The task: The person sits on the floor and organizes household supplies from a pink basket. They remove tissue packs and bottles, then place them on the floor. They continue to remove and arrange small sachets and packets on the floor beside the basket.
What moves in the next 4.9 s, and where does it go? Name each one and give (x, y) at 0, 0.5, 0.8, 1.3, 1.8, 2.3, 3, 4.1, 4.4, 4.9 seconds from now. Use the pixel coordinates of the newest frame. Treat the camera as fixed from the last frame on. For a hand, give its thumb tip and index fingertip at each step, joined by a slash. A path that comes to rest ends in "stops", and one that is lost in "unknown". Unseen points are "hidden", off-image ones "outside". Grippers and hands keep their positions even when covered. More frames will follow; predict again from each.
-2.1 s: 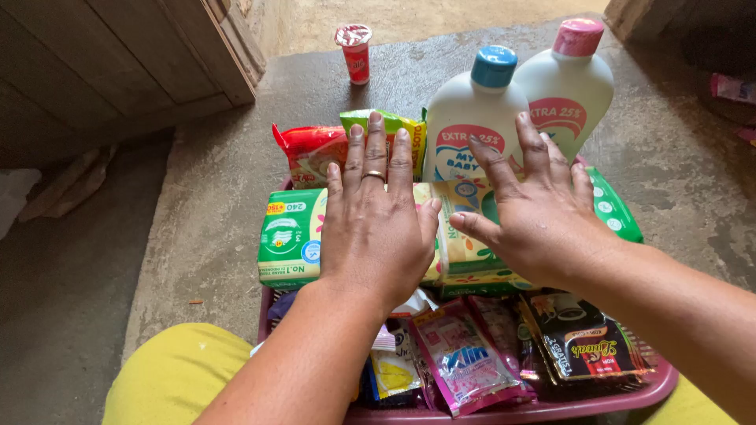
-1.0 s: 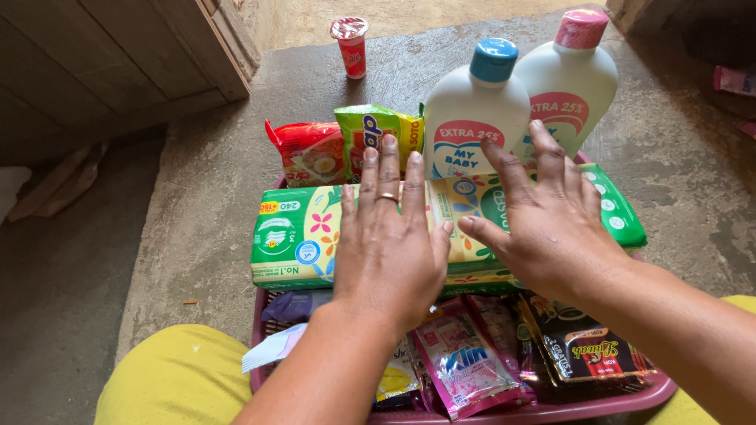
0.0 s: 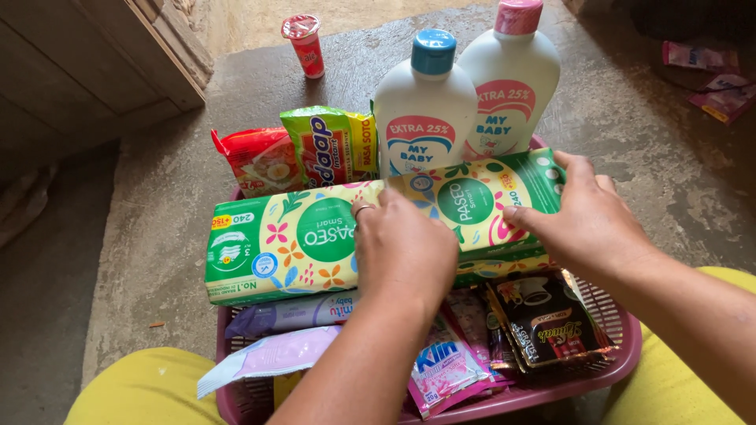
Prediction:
green and yellow Paseo tissue pack: (478, 207) (499, 206) (496, 204) (508, 206) (598, 156) (732, 138) (687, 131) (638, 152) stops
green and yellow Paseo tissue pack: (496, 267) (496, 267) (496, 267) (496, 267) (496, 267) (496, 267) (496, 267) (496, 267) (464, 253) (463, 255)
left hand: (418, 219)/(388, 205) (413, 232)/(398, 228) (429, 228)/(401, 228) (426, 226)/(401, 224) (500, 180)/(481, 182) (659, 136)/(631, 148) (638, 137)/(605, 125) (512, 210)/(477, 191) (470, 239)/(417, 226) (490, 271)/(421, 268)
right hand: (506, 215)/(567, 154) (524, 208)/(537, 213) (537, 210)/(567, 204) (565, 201)/(580, 188) (656, 166)/(670, 142) outside (716, 157)/(746, 130) (563, 214)/(585, 180) (524, 245)/(550, 202) (519, 258)/(551, 215)

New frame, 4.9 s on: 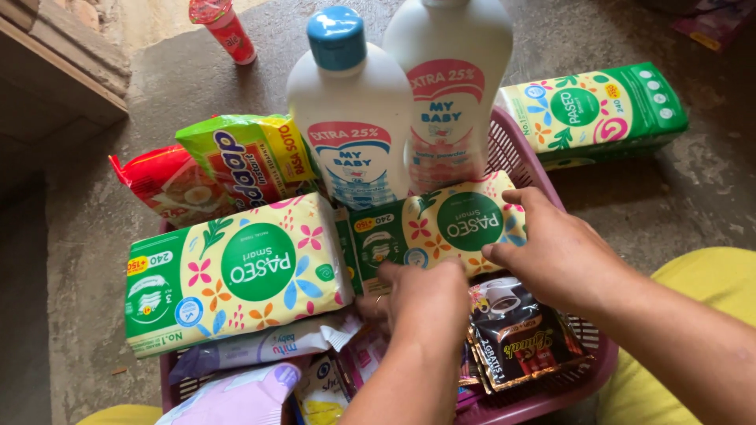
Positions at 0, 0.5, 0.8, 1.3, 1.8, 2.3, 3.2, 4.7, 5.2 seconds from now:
green and yellow Paseo tissue pack: (439, 233) (438, 226) (434, 221) (452, 218) (463, 222) (530, 199) (711, 49) (633, 57) (633, 57)
left hand: (452, 272)/(380, 273) (433, 258)/(367, 278) (406, 233)/(372, 260) (418, 238)/(405, 248) (423, 260)/(414, 268) (509, 272)/(470, 275) (643, 55)/(610, 66) (598, 162)/(530, 130) (396, 245)/(347, 226)
right hand: (484, 250)/(516, 191) (482, 245)/(502, 202) (498, 228)/(520, 187) (523, 224)/(527, 205) (554, 210)/(547, 192) (656, 175)/(644, 151) outside (691, 99)/outside (464, 230)/(502, 142)

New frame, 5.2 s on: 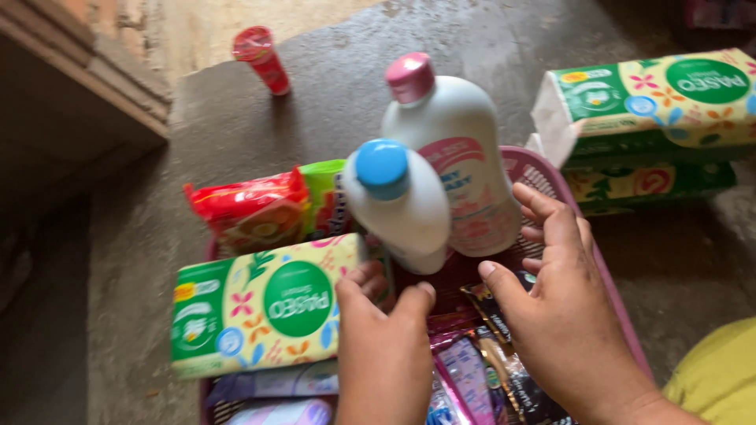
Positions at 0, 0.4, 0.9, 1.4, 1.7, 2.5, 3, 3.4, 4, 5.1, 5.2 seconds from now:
white My Baby bottle with blue cap: (399, 207) (348, 232) (359, 241) (400, 208) (430, 183) (632, 149) outside (711, 240) (722, 263) stops
white My Baby bottle with pink cap: (455, 159) (455, 159) (455, 159) (455, 159) (455, 159) (455, 159) (455, 159) (455, 159) (455, 159) (476, 354) (471, 358)
left hand: (424, 282)/(375, 262) (328, 280)/(301, 208) (318, 280)/(291, 203) (383, 267)/(328, 140) (428, 245)/(361, 108) (661, 188)/(543, 33) outside/(752, 109) (736, 368)/(696, 289) (606, 334)/(577, 277) outside/(410, 378) outside/(414, 376)
right hand: (487, 269)/(520, 192) (348, 280)/(369, 192) (340, 283)/(370, 204) (391, 265)/(418, 179) (425, 252)/(457, 155) (633, 194)/(656, 77) outside (694, 267)/outside (620, 285)/outside outside/(437, 388) outside/(439, 397)

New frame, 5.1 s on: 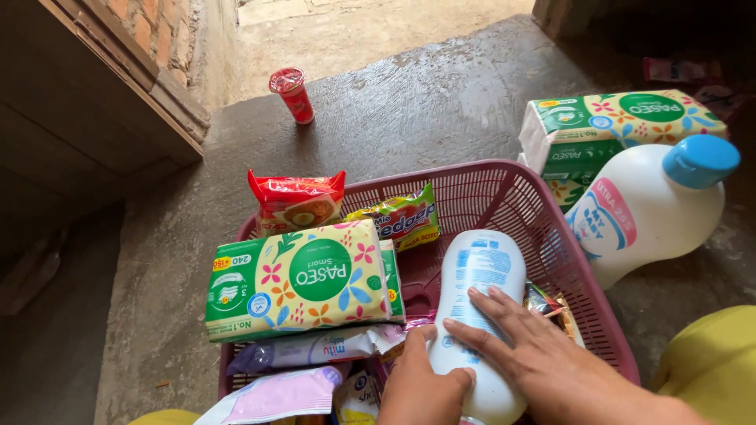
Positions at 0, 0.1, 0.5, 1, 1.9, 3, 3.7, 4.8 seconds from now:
white My Baby bottle with pink cap: (478, 321) (475, 326) (490, 304) (487, 304) (551, 224) outside outside (721, 166)
left hand: (466, 375)/(426, 330) (465, 370)/(429, 327) (439, 308)/(421, 294) (453, 296)/(424, 273) (526, 208)/(463, 195) outside outside/(728, 118) outside/(725, 141)
right hand: (508, 366)/(450, 325) (507, 381)/(452, 330) (518, 371)/(486, 291) (509, 366)/(483, 274) (535, 278)/(559, 160) outside outside outside

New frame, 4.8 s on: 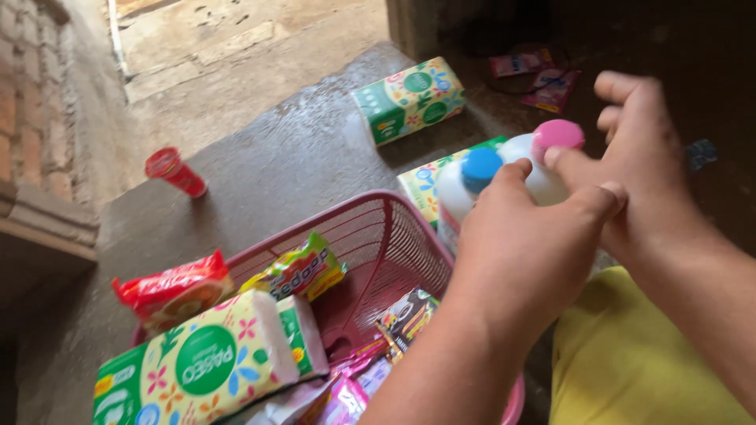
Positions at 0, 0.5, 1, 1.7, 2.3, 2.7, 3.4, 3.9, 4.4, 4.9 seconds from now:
green and yellow Paseo tissue pack: (195, 364) (195, 364) (195, 364) (195, 364) (195, 364) (195, 364) (179, 362) (189, 359) (242, 282) (280, 211)
pink plastic basket: (325, 342) (325, 342) (325, 342) (326, 354) (313, 336) (316, 338) (306, 330) stops
left hand: (611, 194)/(513, 168) (270, 227)/(251, 202) (176, 359)/(167, 332) outside/(107, 414) (187, 424)/(149, 395) outside/(165, 398) outside outside (152, 375)/(130, 372) (198, 273)/(177, 272)
right hand: (549, 153)/(613, 89) (300, 221)/(302, 157) (226, 350)/(222, 304) outside/(254, 385) outside/(216, 420) outside (196, 367)/(237, 332) (202, 398)/(224, 341) (271, 304)/(295, 262) (318, 220)/(342, 187)

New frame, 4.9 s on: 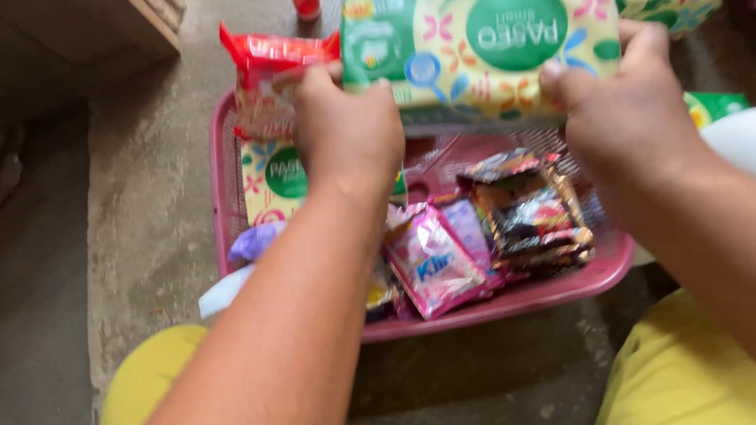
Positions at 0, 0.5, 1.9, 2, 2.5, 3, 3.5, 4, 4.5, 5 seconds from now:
green and yellow Paseo tissue pack: (478, 53) (610, 4) (590, 130) (590, 130) (590, 130) (590, 130) (590, 130) (590, 130) (590, 130) hidden
green and yellow Paseo tissue pack: (289, 179) (289, 179) (289, 179) (289, 179) (296, 191) (301, 192) (311, 175) (429, 47) outside outside
left hand: (381, 85)/(351, 76) (515, 34)/(477, 33) (297, 180)/(276, 166) (280, 191)/(253, 177) (292, 208)/(260, 191) (266, 214)/(240, 210) (283, 188)/(226, 185) (364, 93)/(321, 77) outside (687, 86)/(655, 67)
right hand: (555, 74)/(596, 44) (688, 26)/(682, 33) (402, 190)/(421, 153) (380, 202)/(399, 163) (342, 221)/(379, 178) (342, 223)/(371, 193) (356, 199)/(395, 169) (489, 60)/(546, 20) outside outside

